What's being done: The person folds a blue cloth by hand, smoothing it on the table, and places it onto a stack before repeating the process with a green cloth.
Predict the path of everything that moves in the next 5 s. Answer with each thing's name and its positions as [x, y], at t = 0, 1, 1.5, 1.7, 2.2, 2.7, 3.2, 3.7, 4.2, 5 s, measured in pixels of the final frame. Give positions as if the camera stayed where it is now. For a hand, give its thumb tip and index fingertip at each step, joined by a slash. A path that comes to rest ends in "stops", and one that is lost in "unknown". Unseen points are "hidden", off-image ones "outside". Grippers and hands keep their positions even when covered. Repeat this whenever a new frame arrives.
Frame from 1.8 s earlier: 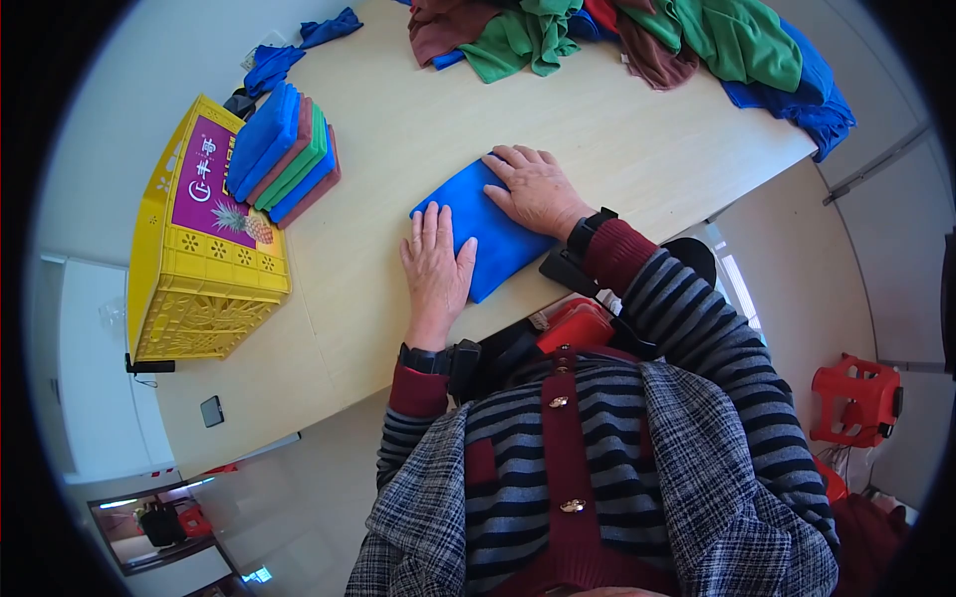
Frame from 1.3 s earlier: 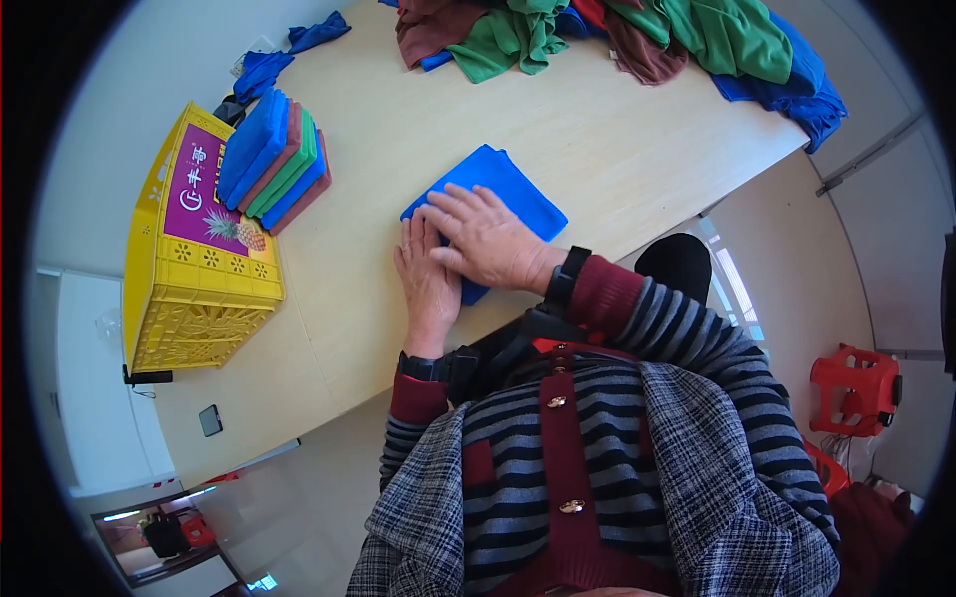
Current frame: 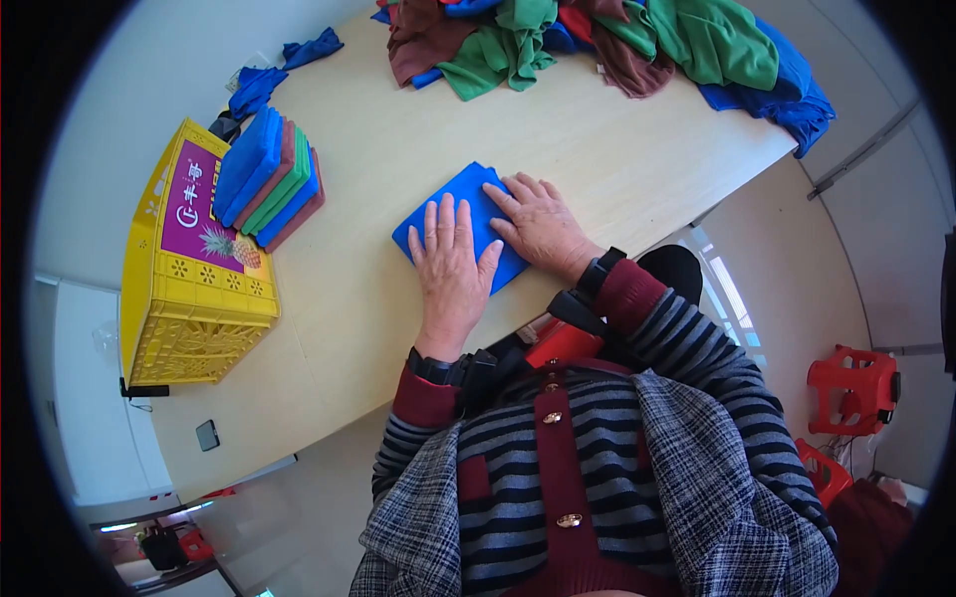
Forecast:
left hand: [494, 246]/[459, 206] [470, 263]/[431, 225] [456, 249]/[427, 222] [456, 257]/[427, 226] [454, 260]/[428, 228] unknown
right hand: [494, 223]/[491, 186] [500, 224]/[498, 185] [411, 277]/[406, 235] [425, 261]/[420, 222] [450, 234]/[448, 195] [470, 222]/[469, 184] [484, 218]/[478, 178] [488, 215]/[483, 173] [446, 248]/[438, 210] [504, 218]/[504, 177]

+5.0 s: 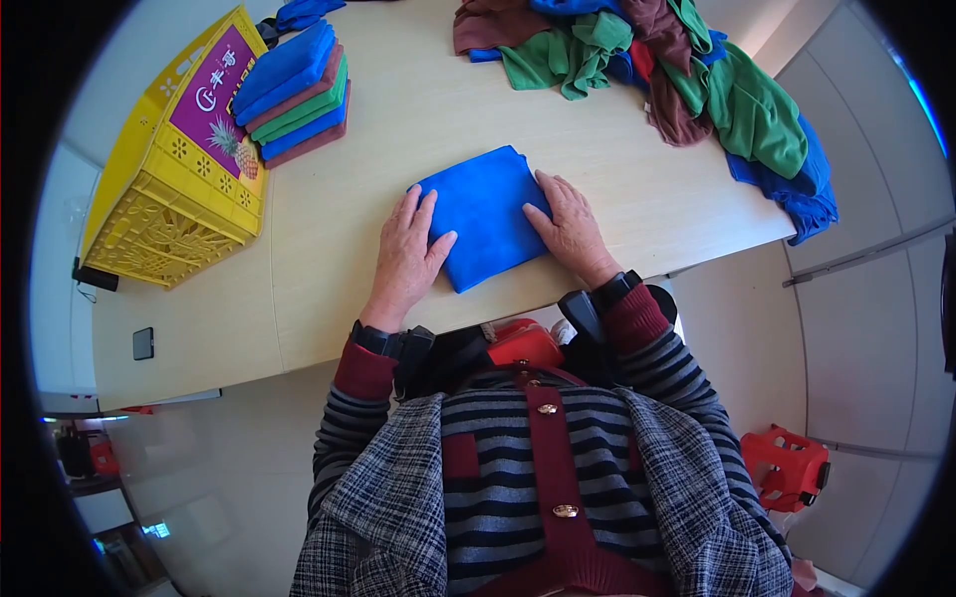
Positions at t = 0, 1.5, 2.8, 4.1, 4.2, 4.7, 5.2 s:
blue cloth: [487, 218] [500, 217] stops
left hand: [451, 236]/[432, 195] [517, 226]/[490, 180] [501, 235]/[480, 191] [457, 241]/[436, 206] [454, 242]/[436, 208] [492, 230]/[479, 195] unknown
right hand: [528, 208]/[539, 171] [495, 217]/[512, 173] [533, 193]/[541, 164] [572, 213]/[580, 184] [582, 208]/[589, 180] [502, 222]/[503, 184] [545, 214]/[551, 182]

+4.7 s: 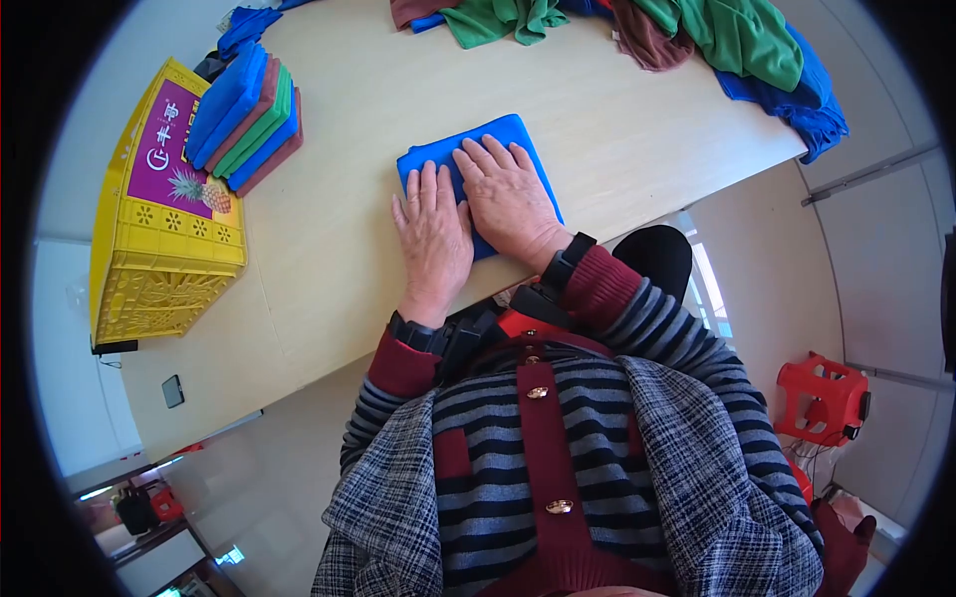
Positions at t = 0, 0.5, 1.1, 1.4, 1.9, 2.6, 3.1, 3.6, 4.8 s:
blue cloth: [478, 188] [475, 191] [481, 195] [476, 196] [478, 199] [479, 199] [457, 204] [463, 196] [455, 200]
right hand: [470, 194]/[460, 153] [515, 175]/[514, 138] [516, 152]/[510, 114] [465, 173]/[461, 137] [496, 169]/[502, 130] [491, 166]/[493, 121] [521, 226]/[533, 187] [400, 236]/[397, 187] [498, 172]/[512, 129]

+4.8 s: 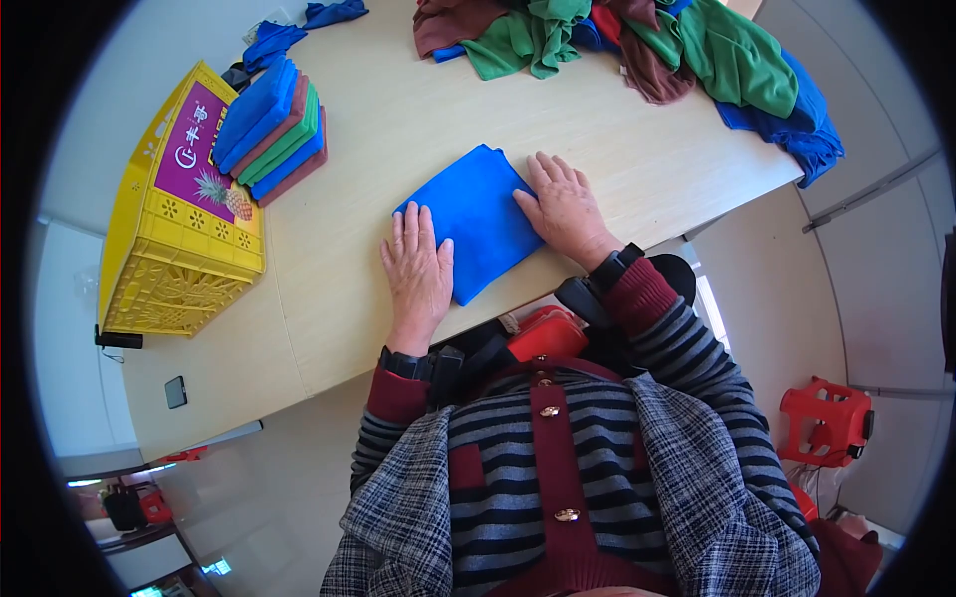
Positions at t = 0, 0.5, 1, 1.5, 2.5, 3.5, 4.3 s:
blue cloth: [474, 221] [478, 218] [470, 221] [478, 216] [408, 313] [233, 71] [253, 90]
right hand: [515, 196]/[528, 157] [450, 245]/[447, 198] [505, 201]/[505, 164] [456, 230]/[448, 184] [418, 289]/[414, 236] [551, 228]/[547, 200] [560, 224]/[560, 198]

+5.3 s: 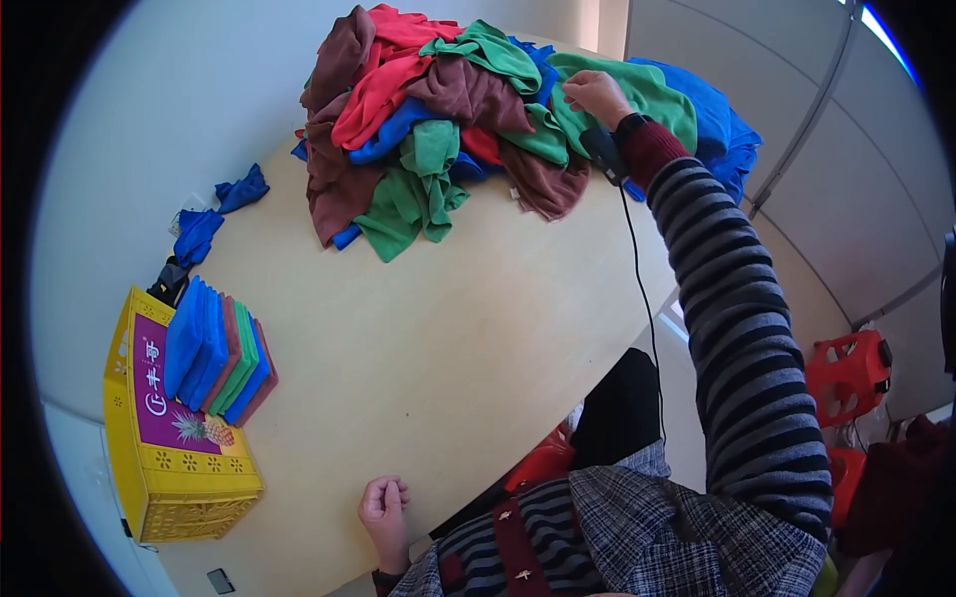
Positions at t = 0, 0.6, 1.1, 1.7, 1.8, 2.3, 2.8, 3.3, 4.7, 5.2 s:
green cloth: [496, 55] [485, 51] [478, 88] [521, 328] [526, 333] [541, 334] [516, 351] [509, 389] [489, 409] [470, 411]
left hand: [392, 483]/[399, 482] [397, 473]/[401, 472] [398, 473]/[401, 473] [420, 438]/[417, 433] [434, 387]/[427, 382] [462, 341]/[446, 339] [441, 385]/[427, 387] [416, 417]/[404, 420] [424, 473]/[410, 475] [388, 480]/[374, 485]
right hand: [559, 85]/[558, 89] [530, 78]/[535, 73] [537, 146]/[538, 138] [589, 410]/[587, 401] [590, 415]/[588, 407] [602, 431]/[598, 424] [592, 441]/[590, 434] [570, 495]/[566, 490] [451, 298]/[433, 297] [466, 271]/[457, 266]

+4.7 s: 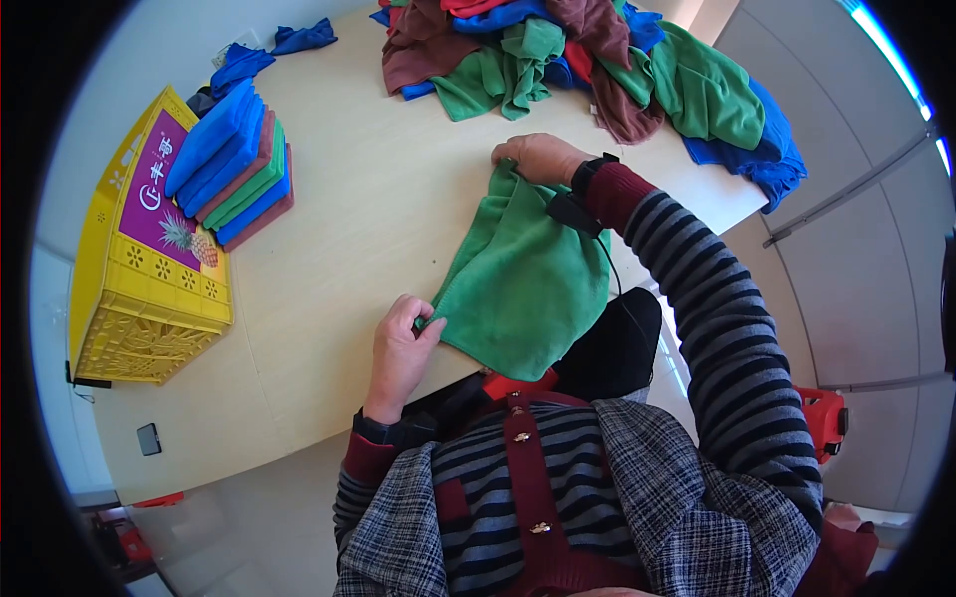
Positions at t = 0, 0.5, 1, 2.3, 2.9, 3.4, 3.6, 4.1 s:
green cloth: [523, 279] [509, 271] [471, 235] [465, 178] [439, 182] [461, 245] [467, 249] [478, 257]
left hand: [439, 323]/[424, 321] [403, 317]/[386, 317] [266, 258]/[247, 261] [222, 170]/[224, 169] [316, 294]/[313, 289] [386, 372]/[386, 366] [389, 374]/[390, 368] [378, 350]/[376, 346]
right hand: [517, 166]/[499, 160] [548, 143]/[541, 136] [670, 93]/[665, 88] [673, 58]/[662, 63] [601, 150]/[594, 146] [611, 250]/[606, 244] [613, 258]/[610, 253] [608, 276]/[606, 269]

